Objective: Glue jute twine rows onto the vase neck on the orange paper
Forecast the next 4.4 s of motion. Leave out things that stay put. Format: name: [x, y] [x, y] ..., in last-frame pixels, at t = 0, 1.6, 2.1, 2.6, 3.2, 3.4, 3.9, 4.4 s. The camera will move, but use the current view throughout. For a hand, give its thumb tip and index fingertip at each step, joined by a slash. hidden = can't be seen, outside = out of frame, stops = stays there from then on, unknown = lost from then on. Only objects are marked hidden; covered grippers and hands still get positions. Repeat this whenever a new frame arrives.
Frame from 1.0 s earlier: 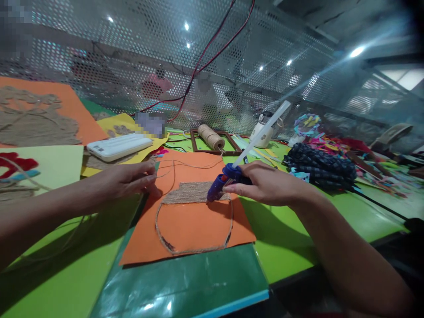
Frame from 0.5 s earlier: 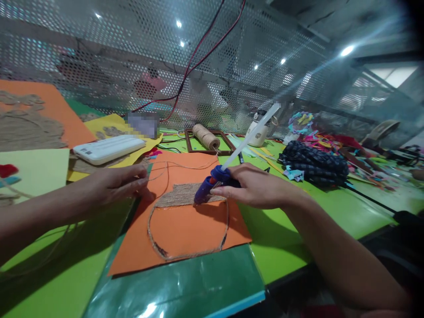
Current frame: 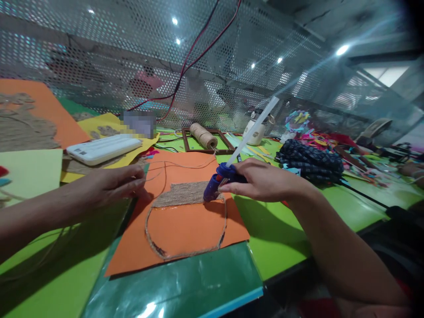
blue hot glue gun: [223, 175] [238, 171] [233, 171] [237, 171] [241, 168] [241, 171] [241, 170] [257, 159]
right hand: [217, 190]/[233, 189] [233, 185]/[248, 185] [228, 184]/[241, 181] [233, 187]/[256, 186] [238, 184]/[258, 183] [237, 186]/[258, 185] [238, 188]/[254, 188] [249, 172]/[257, 177]

